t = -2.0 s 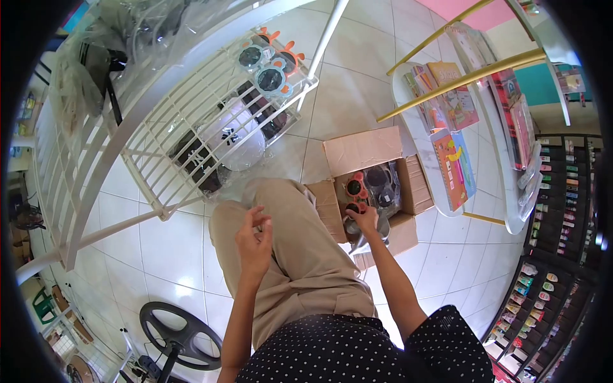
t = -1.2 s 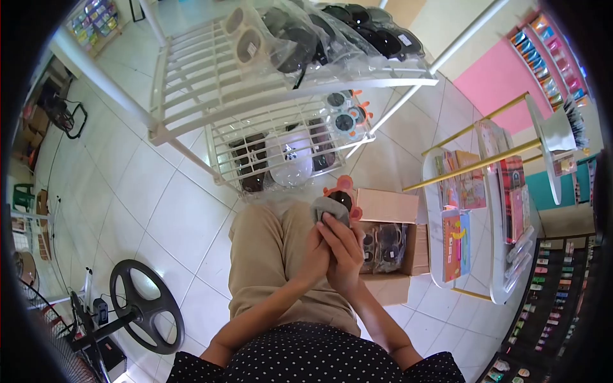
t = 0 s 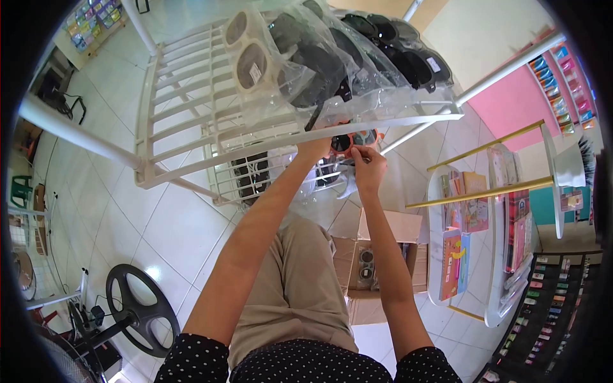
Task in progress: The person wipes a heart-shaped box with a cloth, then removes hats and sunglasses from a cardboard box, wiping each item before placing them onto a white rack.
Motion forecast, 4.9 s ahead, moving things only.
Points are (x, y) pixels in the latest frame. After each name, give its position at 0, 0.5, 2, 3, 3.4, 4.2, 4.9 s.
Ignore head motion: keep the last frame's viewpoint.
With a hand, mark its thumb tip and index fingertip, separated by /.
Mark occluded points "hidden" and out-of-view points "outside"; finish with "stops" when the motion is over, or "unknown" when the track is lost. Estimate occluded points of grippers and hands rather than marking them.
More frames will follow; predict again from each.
grey wiping cloth: (348, 182) (375, 297) (311, 290) (330, 183) (375, 304) (382, 306) (331, 238)
translucent green round sunglasses: (366, 265) (366, 265) (308, 235) (319, 132) stops
black sunglasses in plastic sleeve: (390, 263) (390, 263) (390, 263) (390, 263) (390, 263) (394, 264) (329, 224)
left hand: (339, 129)/(333, 121) (324, 177)/(321, 170) (300, 242)/(314, 238) (311, 123)/(309, 129) (325, 127)/(297, 129) (320, 262)/(311, 239) (325, 251)/(325, 234)
right hand: (354, 149)/(357, 147) (381, 280)/(385, 278) (325, 261)/(311, 253) (340, 160)/(342, 156) (385, 283)/(383, 283) (389, 274)/(395, 275) (340, 234)/(337, 229)

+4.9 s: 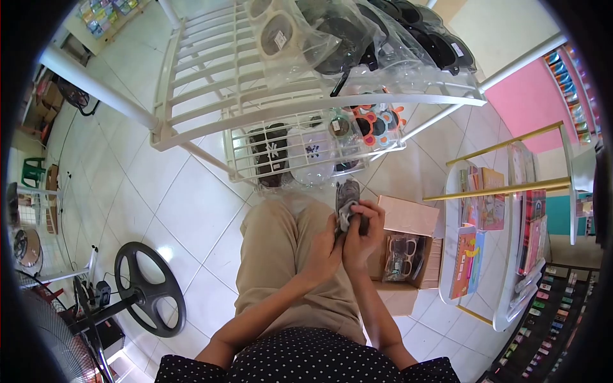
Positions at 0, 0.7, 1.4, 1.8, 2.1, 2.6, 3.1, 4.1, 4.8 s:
grey wiping cloth: (349, 219) (362, 288) (425, 249) (408, 296) (409, 293) (390, 287) (370, 275) (309, 244) (291, 152)
black sunglasses in plastic sleeve: (347, 206) (302, 83) hidden hidden hidden hidden hidden hidden hidden
brown sunglasses in plastic sleeve: (396, 258) (396, 258) (396, 258) (396, 258) (398, 250) (395, 249) (350, 228) (219, 65) (198, 48)
left hand: (342, 233)/(342, 216) (278, 182)/(237, 106) (199, 47)/(207, 37) (298, 225)/(299, 213) (306, 236)/(311, 224) (353, 257)/(349, 235) (350, 237)/(346, 217) (192, 59)/(209, 28) (204, 30)/(194, 44)
right hand: (358, 216)/(355, 211) (338, 213)/(375, 188) (455, 215)/(458, 208) (387, 275)/(407, 269) (385, 267)/(407, 264) (384, 266)/(402, 261) (379, 271)/(390, 246) (293, 139)/(312, 128) (298, 62)/(322, 52)

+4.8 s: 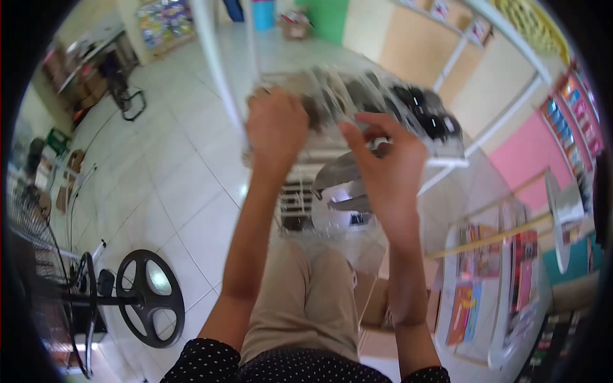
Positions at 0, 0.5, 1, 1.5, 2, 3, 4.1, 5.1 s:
grey wiping cloth: (343, 181) (402, 333) (392, 329) (369, 320) (364, 279) (347, 221) (387, 329) (375, 283)
cream oval sunglasses in plastic sleeve: (405, 310) (405, 310) (404, 310) (375, 300) (335, 272) (347, 178) stops
pale blue sunglasses in plastic sleeve: hidden hidden hidden hidden hidden hidden (406, 300) (352, 269)
left hand: (293, 96)/(281, 102) (329, 221)/(330, 206) (330, 265)/(337, 254) (367, 289)/(364, 276) (340, 269)/(342, 261) (343, 176)/(337, 179) (320, 256)/(320, 250) (348, 278)/(349, 260)
right hand: (355, 135)/(365, 131) (410, 307)/(413, 307) (399, 313)/(410, 310) (378, 302)/(382, 299) (345, 286)/(345, 270) (352, 197)/(357, 195) (390, 313)/(405, 310) (372, 286)/(367, 267)

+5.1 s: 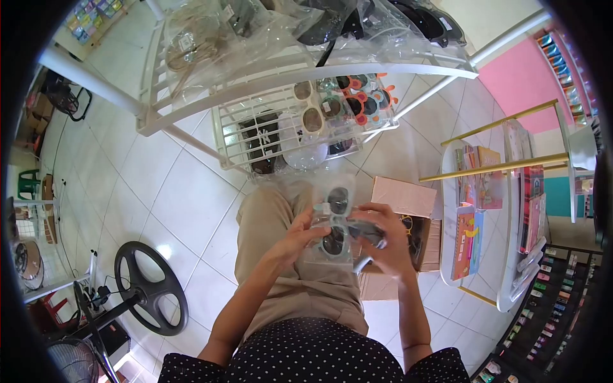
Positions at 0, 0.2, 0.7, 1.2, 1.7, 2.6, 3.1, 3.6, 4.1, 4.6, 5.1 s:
grey wiping cloth: (366, 237) (341, 228) (338, 193) (321, 169) (375, 261) (310, 67) (317, 68) (307, 71) (331, 66) (330, 73) (304, 219)
cream oval sunglasses in plastic sleeve: (307, 105) (307, 105) (307, 105) (308, 108) (233, 0) hidden hidden hidden hidden hidden (181, 32)
pale blue sunglasses in plastic sleeve: (335, 220) (334, 212) (304, 212) (167, 222) (149, 270) (173, 51) (183, 41) (181, 45) (177, 43) (163, 62) (295, 223)
left hand: (332, 232)/(331, 205) (327, 230)/(319, 193) (298, 229)/(285, 194) (177, 227)/(177, 192) (174, 317)/(157, 190) (174, 49)/(181, 26) (187, 36)/(196, 16) (176, 39)/(184, 26) (172, 36)/(181, 25) (167, 63)/(169, 37) (269, 209)/(282, 183)
right hand: (363, 240)/(353, 219) (344, 246)/(330, 226) (323, 140)/(339, 128) (316, 134)/(330, 134) (243, 58)/(282, 36) (218, 20)/outside (236, 4)/outside (234, 11)/outside (267, 13)/outside outside (310, 251)/(297, 212)

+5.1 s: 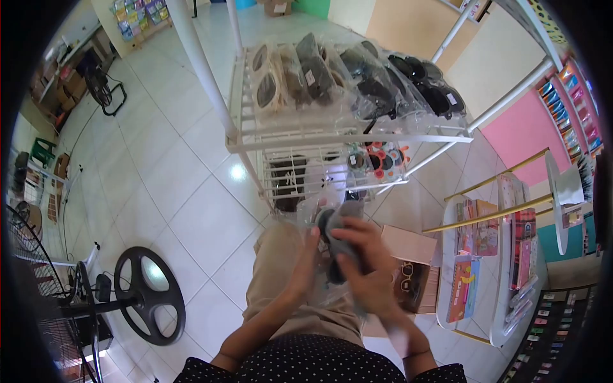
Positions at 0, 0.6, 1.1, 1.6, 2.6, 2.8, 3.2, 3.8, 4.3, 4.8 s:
grey wiping cloth: (345, 235) (342, 231) (344, 287) (361, 289) (365, 267) (371, 265) (342, 210) (336, 214) (378, 299) (378, 301)
pale blue sunglasses in plastic sleeve: (329, 244) (320, 227) (326, 218) (326, 222) (346, 241) (339, 243) (341, 162) (338, 157) stops
left hand: (313, 229)/(320, 214) (297, 214)/(324, 204) (295, 207)/(324, 193) (322, 227)/(318, 213) (345, 234)/(345, 224) (345, 235)/(349, 226) (330, 169)/(315, 146) (335, 172)/(341, 151) (333, 206)/(333, 184) (329, 242)/(327, 222)
right hand: (345, 259)/(342, 228) (327, 260)/(320, 234) (358, 262)/(353, 255) (369, 265)/(365, 262) (367, 237)/(374, 226) (362, 244)/(365, 230) (351, 181)/(356, 184) (348, 188)/(353, 187) (390, 286)/(398, 285) (385, 288)/(392, 288)

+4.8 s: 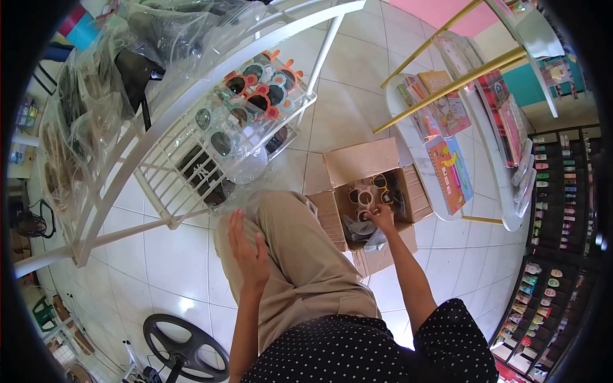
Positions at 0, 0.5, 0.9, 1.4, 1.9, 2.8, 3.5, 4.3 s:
grey wiping cloth: (365, 233) (346, 252) (287, 214) (277, 207) (284, 219) (253, 167) (339, 201) (380, 234)
peach round sunglasses in plastic sleeve: (365, 206) (313, 211) (283, 208) (274, 203) (236, 194) (197, 139) stops
left hand: (258, 233)/(241, 212) (322, 225)/(322, 213) (291, 235)/(274, 206) (282, 234)/(259, 204) (241, 205)/(242, 191) (195, 147)/(189, 144) (191, 177)/(172, 171) (259, 246)/(239, 227)
right hand: (365, 216)/(372, 211) (353, 216)/(346, 206) (279, 245)/(267, 218) (276, 232)/(255, 207) (295, 201)/(288, 176) (249, 147)/(248, 121) (342, 184)/(349, 167) (359, 216)/(368, 208)

